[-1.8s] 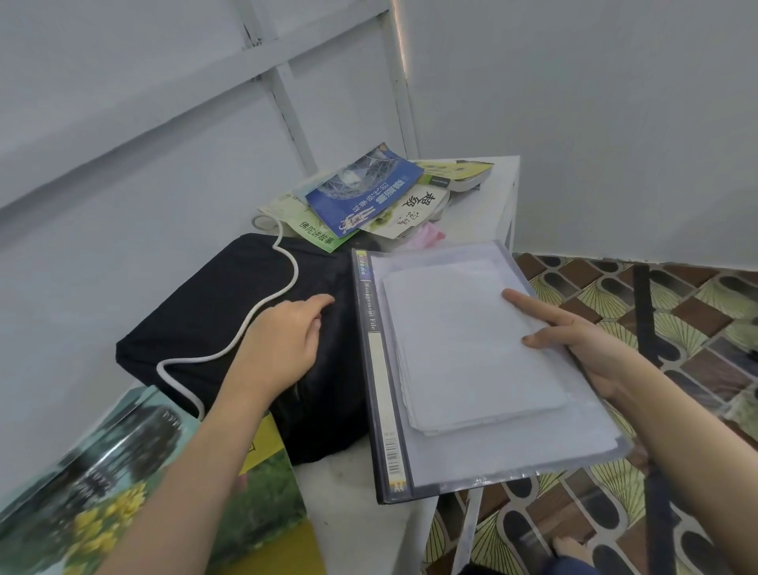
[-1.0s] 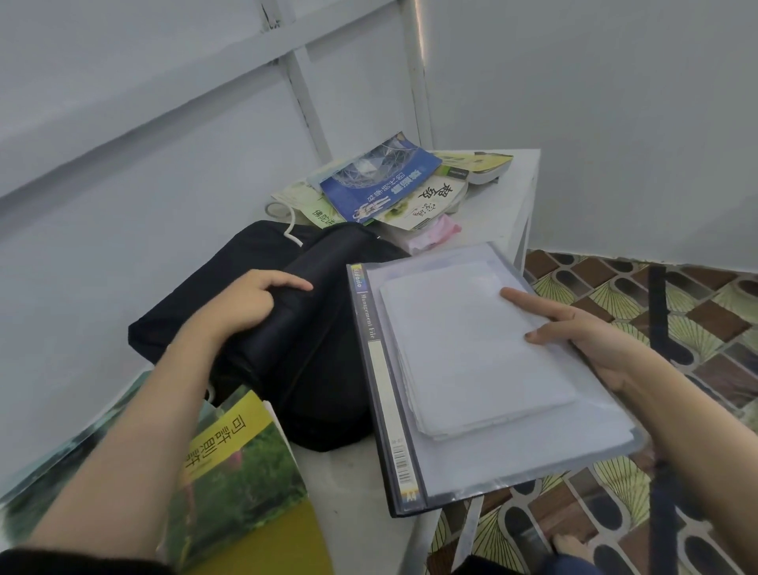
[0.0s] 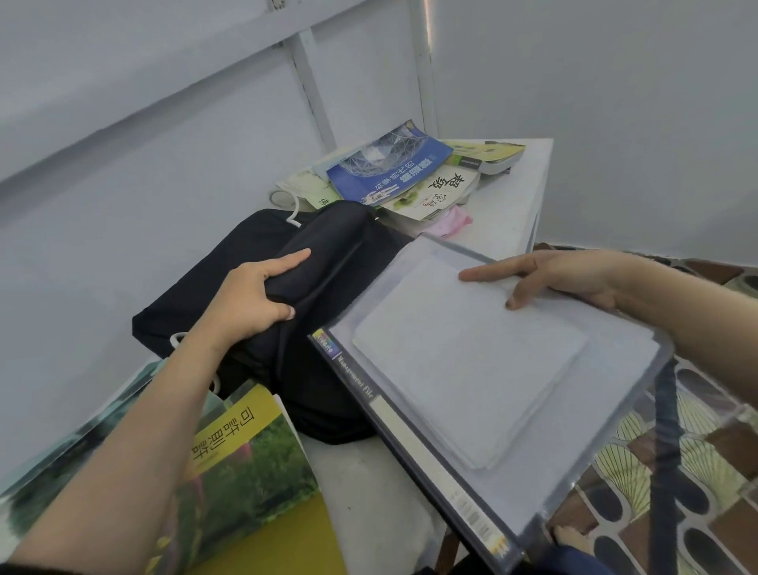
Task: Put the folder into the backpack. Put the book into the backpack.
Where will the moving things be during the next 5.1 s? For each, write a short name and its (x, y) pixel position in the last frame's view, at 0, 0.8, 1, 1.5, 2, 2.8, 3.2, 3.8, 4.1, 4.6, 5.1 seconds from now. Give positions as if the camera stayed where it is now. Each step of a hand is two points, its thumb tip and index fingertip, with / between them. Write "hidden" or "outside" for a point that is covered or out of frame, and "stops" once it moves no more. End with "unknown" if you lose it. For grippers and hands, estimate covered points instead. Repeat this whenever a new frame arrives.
clear plastic document folder: (486, 385) (410, 363) (408, 363) (361, 329) (341, 329) (314, 314) (320, 309) (324, 329) stops
black backpack: (284, 318) (268, 310) (270, 309) (280, 308) (284, 310) (286, 311) (289, 314) (297, 321) (308, 320) stops
yellow book with garden cover: (249, 492) (249, 492) (249, 492) (249, 492) (249, 492) (249, 492) (249, 492) (249, 492) (249, 492) outside (170, 502)
left hand: (293, 311)/(309, 245) (292, 319)/(311, 257) (291, 317)/(310, 254) (289, 312)/(306, 246) (286, 310)/(302, 243) (282, 309)/(296, 242) (286, 311)/(305, 246) (298, 324)/(304, 283) (216, 408)/(221, 401) outside (20, 530)/(47, 514)
right hand: (511, 309)/(464, 283) (479, 292)/(461, 286) (533, 334)/(499, 315) (449, 278)/(431, 262) (437, 294)/(408, 279) (362, 322)/(367, 292) (368, 318)/(368, 287) (358, 361)/(349, 333) (305, 428)/(278, 414) (285, 502)/(230, 530) (262, 404)/(233, 404)

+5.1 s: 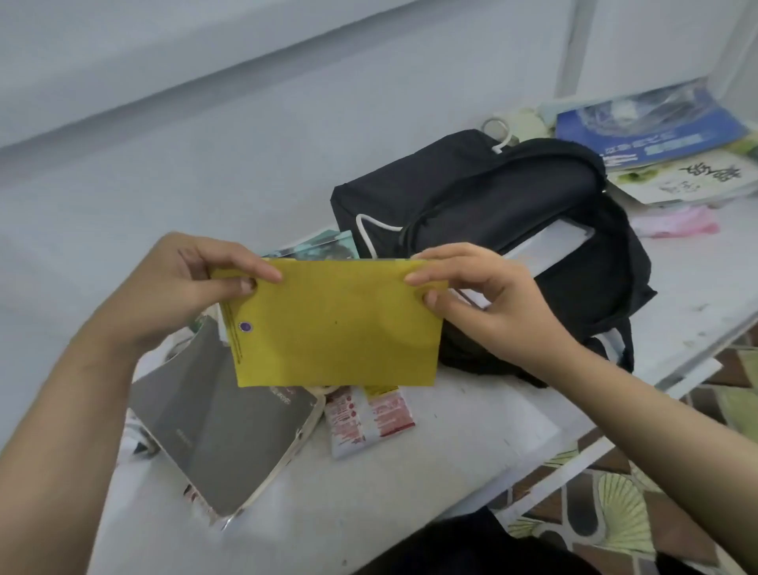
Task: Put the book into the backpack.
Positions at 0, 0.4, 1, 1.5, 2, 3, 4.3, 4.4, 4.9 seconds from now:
black backpack: (503, 237) (503, 237) (503, 237) (482, 244) (475, 244) (481, 231) (491, 235) (490, 237) (484, 244)
yellow book with garden cover: (332, 322) (432, 272) (526, 257) (623, 256) (618, 287) (509, 219) (486, 202) (487, 203) hidden
left hand: (255, 284)/(280, 280) (343, 228)/(352, 206) (452, 225)/(484, 203) (494, 258)/(519, 205) (461, 194)/(499, 198) (465, 186)/(501, 149) (468, 172)/(500, 132) (467, 172)/(500, 133) (445, 235)/(465, 213)
right hand: (425, 291)/(406, 278) (504, 270)/(491, 229) (608, 290)/(593, 244) (701, 304)/(699, 257) (705, 320)/(692, 278) (515, 247)/(516, 229) (481, 246)/(458, 229) (482, 252)/(461, 230) (472, 287)/(450, 279)

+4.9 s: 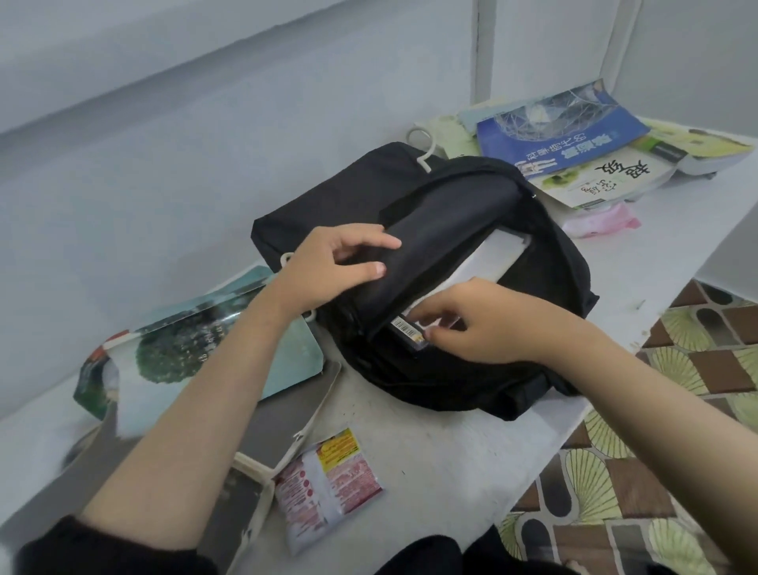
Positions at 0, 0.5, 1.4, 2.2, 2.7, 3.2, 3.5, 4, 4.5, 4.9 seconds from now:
black backpack: (426, 273) (437, 272) (437, 272) (437, 272) (437, 272) (437, 272) (419, 278) (410, 272) (401, 271) (398, 273)
teal book with tree cover: (207, 350) (206, 361) (137, 278) (409, 226) (537, 289) (620, 291) (599, 298) (551, 327) (543, 328) (543, 329)
left hand: (383, 270)/(401, 244) (182, 338)/(187, 327) (86, 270)/(71, 216) (317, 176)/(332, 148) (459, 246)/(492, 188) (504, 369)/(475, 234) (424, 257)/(423, 184) (374, 249)/(423, 233) (388, 235)/(413, 195) (417, 266)/(432, 237)
right hand: (421, 325)/(397, 317) (273, 286)/(263, 291) (249, 242)/(223, 227) (487, 231)/(490, 164) (609, 328)/(591, 273) (694, 360)/(687, 304) (663, 355)/(664, 307) (622, 363)/(602, 315) (615, 354)/(592, 311) (615, 347)/(592, 309)

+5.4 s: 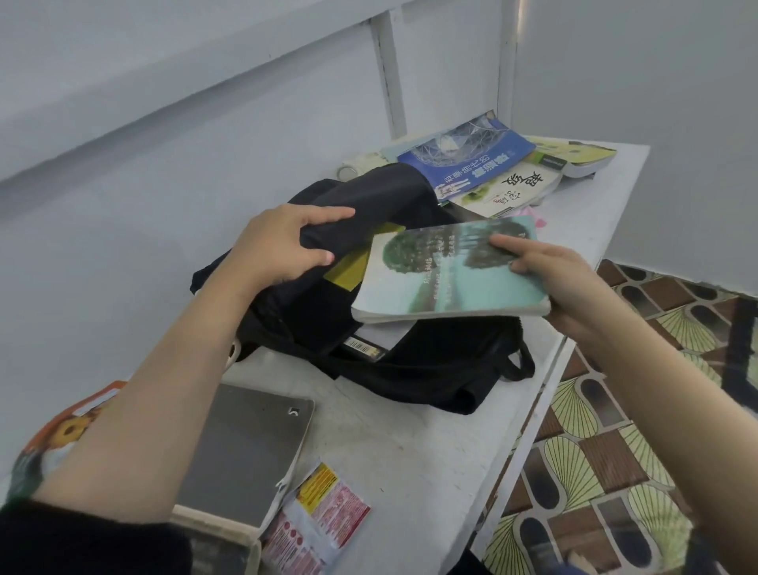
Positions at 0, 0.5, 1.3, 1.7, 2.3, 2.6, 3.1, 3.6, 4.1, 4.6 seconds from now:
black backpack: (355, 296) (348, 285) (350, 281) (350, 280) (343, 277) (349, 282) (334, 325) stops
teal book with tree cover: (450, 270) (381, 266) (369, 260) (365, 256) (360, 256) (369, 262) stops
gray paperback book: (237, 474) (237, 474) (237, 474) (237, 474) (237, 474) (237, 474) (237, 474) (150, 557) (161, 521) (162, 383)
left hand: (332, 251)/(353, 203) (330, 258)/(353, 204) (324, 260)/(348, 208) (319, 257)/(342, 204) (319, 256)/(341, 202) (327, 274)/(345, 227) (184, 348)/(193, 329) (58, 554)/(96, 536) (94, 490)/(100, 483) (72, 360)/(63, 339)
right hand: (512, 271)/(486, 239) (392, 289)/(373, 253) (348, 304)/(346, 277) (350, 309)/(336, 278) (341, 302)/(334, 272) (350, 319)/(347, 299) (280, 406)/(270, 408) outside/(177, 545) (241, 453)/(162, 483) (278, 290)/(234, 290)

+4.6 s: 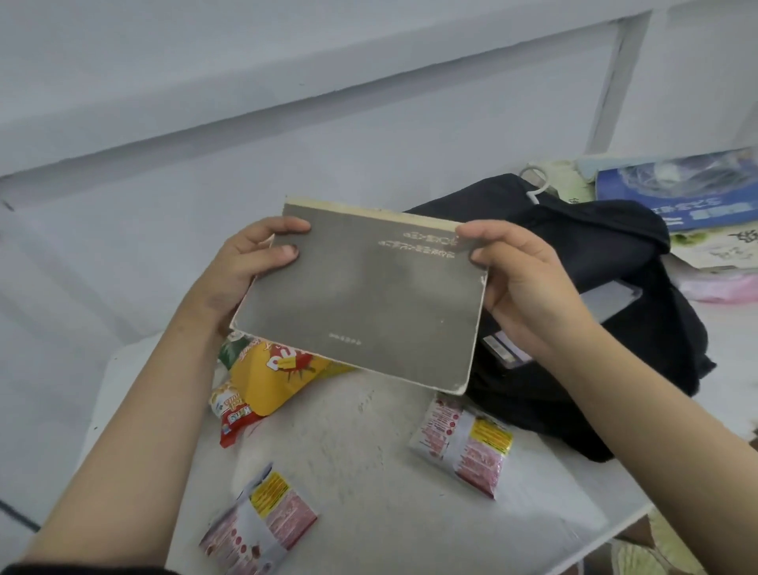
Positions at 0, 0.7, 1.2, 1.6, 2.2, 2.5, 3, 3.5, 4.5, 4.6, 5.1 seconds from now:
black backpack: (580, 296) (580, 296) (580, 296) (573, 301) (538, 302) (535, 301) (526, 299) stops
gray paperback book: (361, 296) (537, 267) (669, 261) (704, 273) (694, 299) (685, 312) (679, 331) (666, 359) (549, 273) (549, 265) (548, 261)
left hand: (306, 252)/(312, 234) (456, 211)/(484, 176) (574, 391)/(581, 253) (546, 291)/(570, 226) (471, 247)/(500, 247) (532, 303)/(505, 269) (503, 257)/(543, 261) (502, 264)/(544, 225) (501, 239)/(549, 190) (501, 239)/(550, 191) (498, 243)/(547, 196)
right hand: (469, 258)/(455, 242) (625, 298)/(622, 226) (757, 320)/outside outside outside outside outside outside/(749, 338) (578, 290)/(573, 248) (579, 275)/(577, 240) (540, 295)/(554, 265)

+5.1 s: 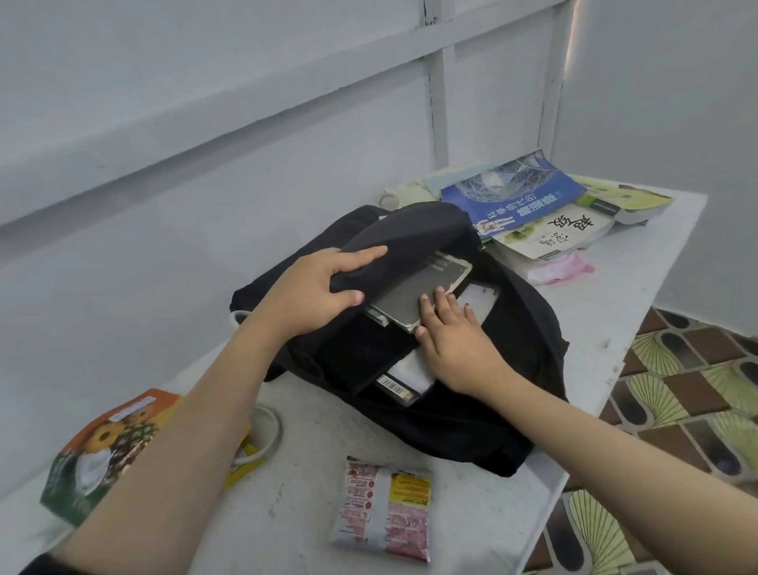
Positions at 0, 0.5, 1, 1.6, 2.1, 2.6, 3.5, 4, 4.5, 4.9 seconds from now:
black backpack: (400, 332) (400, 333) (401, 333) (396, 339) (385, 337) stops
gray paperback book: (417, 288) (407, 288) (404, 289) (410, 309) hidden hidden hidden hidden hidden hidden
blue book with astronaut cover: (513, 192) (513, 192) (513, 192) (513, 192) (513, 192) (513, 196) (511, 137) (512, 183) (547, 288) (568, 364)
left hand: (361, 290)/(387, 238) (362, 292)/(387, 241) (363, 293)/(387, 241) (378, 308)/(388, 254) (455, 210)/(457, 194) (461, 195)/(467, 187) (463, 133)/(469, 112) (466, 164)/(487, 132) (429, 240)/(448, 230) (422, 350)/(439, 333)
right hand: (418, 323)/(424, 289) (398, 336)/(401, 296) (387, 337)/(385, 302) (511, 318)/(490, 309) (565, 201)/(552, 195) (537, 161)/(523, 164) (560, 108)/(548, 78) (567, 196)/(550, 158) (609, 300)/(597, 254) (633, 360)/(601, 319)

